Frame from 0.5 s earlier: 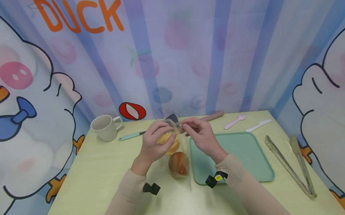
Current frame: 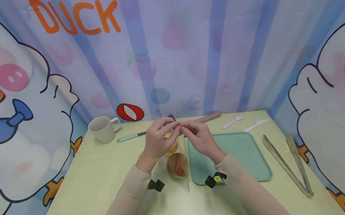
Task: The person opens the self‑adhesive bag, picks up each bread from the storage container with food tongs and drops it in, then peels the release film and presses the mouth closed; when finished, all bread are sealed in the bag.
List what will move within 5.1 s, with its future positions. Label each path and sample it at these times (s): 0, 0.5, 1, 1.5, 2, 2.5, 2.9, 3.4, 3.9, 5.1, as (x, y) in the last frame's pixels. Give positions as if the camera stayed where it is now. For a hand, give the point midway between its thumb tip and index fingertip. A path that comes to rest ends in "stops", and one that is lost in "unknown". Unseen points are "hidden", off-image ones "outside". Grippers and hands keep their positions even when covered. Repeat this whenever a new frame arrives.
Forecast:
thin transparent release film strip: hidden hidden hidden hidden hidden (165, 125) (172, 127) (169, 126) (167, 127) (150, 123)
left hand: (179, 124) (174, 127) (173, 126) (175, 126) (171, 126) (159, 120) (167, 125) (161, 124) (159, 125) (140, 123)
right hand: (178, 126) (176, 129) (177, 128) (176, 129) (174, 129) (181, 125) (182, 123) (182, 123) (186, 122) (189, 118)

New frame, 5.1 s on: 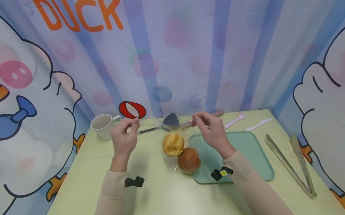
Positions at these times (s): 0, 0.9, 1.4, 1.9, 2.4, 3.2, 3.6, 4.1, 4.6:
clear plastic bag with two bread rolls: (179, 147) (181, 146) (179, 148) (181, 146) (179, 147) (167, 149) (168, 152) (172, 151) (173, 150)
thin transparent release film strip: (152, 121) (123, 122) (103, 130) (120, 140) (120, 145) (120, 156) stops
left hand: (142, 121) (113, 122) (103, 126) (125, 136) (149, 132) (144, 127) (147, 125) (154, 130) (153, 131)
right hand: (191, 117) (195, 115) (190, 119) (190, 118) (189, 118) (190, 117) (187, 122) (187, 123) (192, 124)

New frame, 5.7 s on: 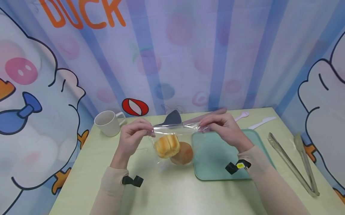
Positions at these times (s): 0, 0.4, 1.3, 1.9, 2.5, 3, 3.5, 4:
clear plastic bag with two bread rolls: (174, 146) (175, 147) (174, 149) (173, 151) (172, 152) (174, 156) stops
left hand: (152, 128) (156, 129) (163, 124) (161, 124) (159, 125) (158, 125) stops
right hand: (200, 124) (198, 125) (177, 125) (182, 131) (188, 129) (188, 126) (184, 129) (183, 129)

